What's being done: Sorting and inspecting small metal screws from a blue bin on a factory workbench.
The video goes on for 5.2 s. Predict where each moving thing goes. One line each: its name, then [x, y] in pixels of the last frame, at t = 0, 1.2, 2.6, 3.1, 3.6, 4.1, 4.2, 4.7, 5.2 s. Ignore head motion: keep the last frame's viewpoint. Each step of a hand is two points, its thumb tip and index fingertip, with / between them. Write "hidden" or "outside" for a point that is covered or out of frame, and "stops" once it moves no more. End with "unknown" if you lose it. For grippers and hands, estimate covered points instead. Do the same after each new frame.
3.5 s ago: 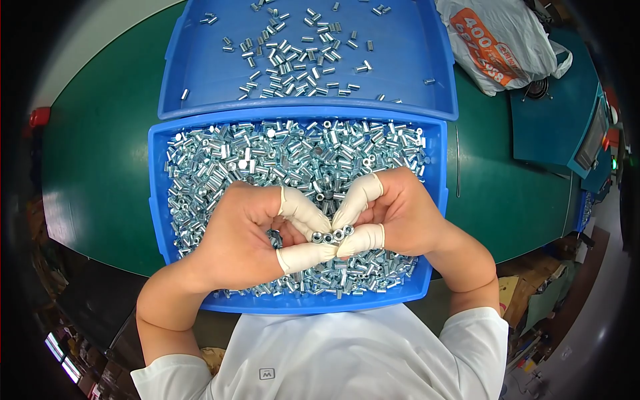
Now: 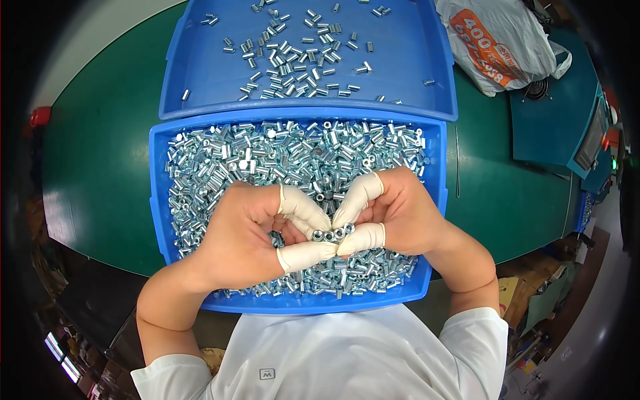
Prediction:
right hand: [346, 252]/[340, 227] [347, 243]/[344, 219] [353, 72]/[357, 61] [392, 84]/[390, 76] [359, 60]/[357, 57] [360, 47]/[357, 46] [359, 43]/[358, 45] [360, 74]/[354, 63] [399, 158]/[396, 146]

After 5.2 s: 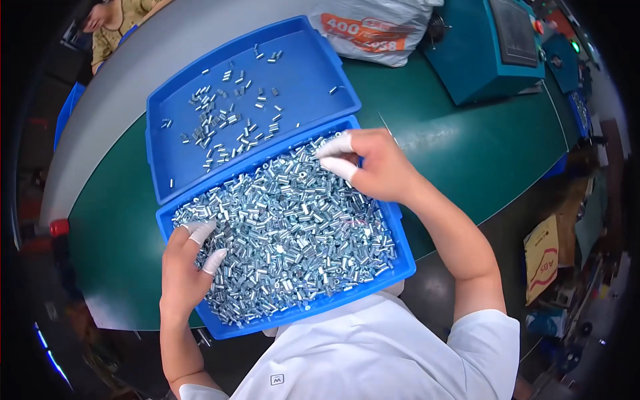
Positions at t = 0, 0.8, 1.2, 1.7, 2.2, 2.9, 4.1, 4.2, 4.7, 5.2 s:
left hand: [219, 253]/[211, 227] [249, 258]/[243, 227] [243, 257]/[238, 229] [237, 253]/[238, 237] [234, 252]/[233, 242] [227, 255]/[235, 244] [228, 257]/[234, 242] [232, 255]/[233, 243] [225, 254]/[226, 243] [265, 245]/[264, 235]
right hand: [328, 162]/[323, 155] [336, 194]/[323, 179] [329, 198]/[317, 188] [345, 192]/[332, 180] [346, 185]/[333, 176] [342, 188]/[333, 179] [339, 190]/[335, 182] [340, 189]/[336, 181] [340, 194]/[337, 186] [294, 229]/[283, 219]

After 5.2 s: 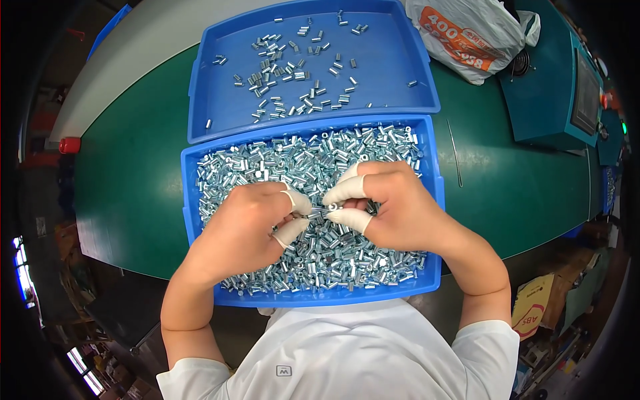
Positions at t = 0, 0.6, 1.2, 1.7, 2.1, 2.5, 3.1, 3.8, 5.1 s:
bunch of small silver threaded sleeves: [322, 211] [323, 210] [337, 195] [335, 186] [333, 185] [332, 200] [334, 217] stops
left hand: [301, 222]/[305, 212] [307, 220]/[314, 206] [329, 203]/[319, 168] [325, 192]/[319, 184] [319, 202]/[321, 179] [316, 214]/[320, 190] [322, 229]/[319, 212] stops
right hand: [339, 214]/[332, 200] [333, 222]/[322, 207] [340, 204]/[328, 193] [336, 196]/[324, 186] [339, 193]/[328, 178] [338, 209]/[330, 192] [341, 228]/[338, 210] [340, 232]/[332, 212] unknown

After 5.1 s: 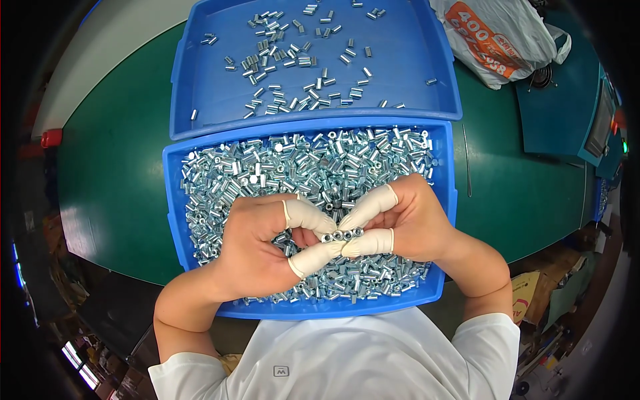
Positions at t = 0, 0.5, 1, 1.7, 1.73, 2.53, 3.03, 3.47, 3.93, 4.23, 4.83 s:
bunch of small silver threaded sleeves: [343, 235] [343, 235] [345, 243] [355, 260] [355, 260] [356, 266] [353, 265] [351, 264] [354, 265] stops
left hand: [333, 246]/[330, 230] [333, 246]/[330, 230] [331, 251]/[329, 236] [338, 264]/[333, 250] [339, 265]/[334, 250] [341, 270]/[335, 255] [338, 271]/[333, 254] [337, 269]/[334, 252] stops

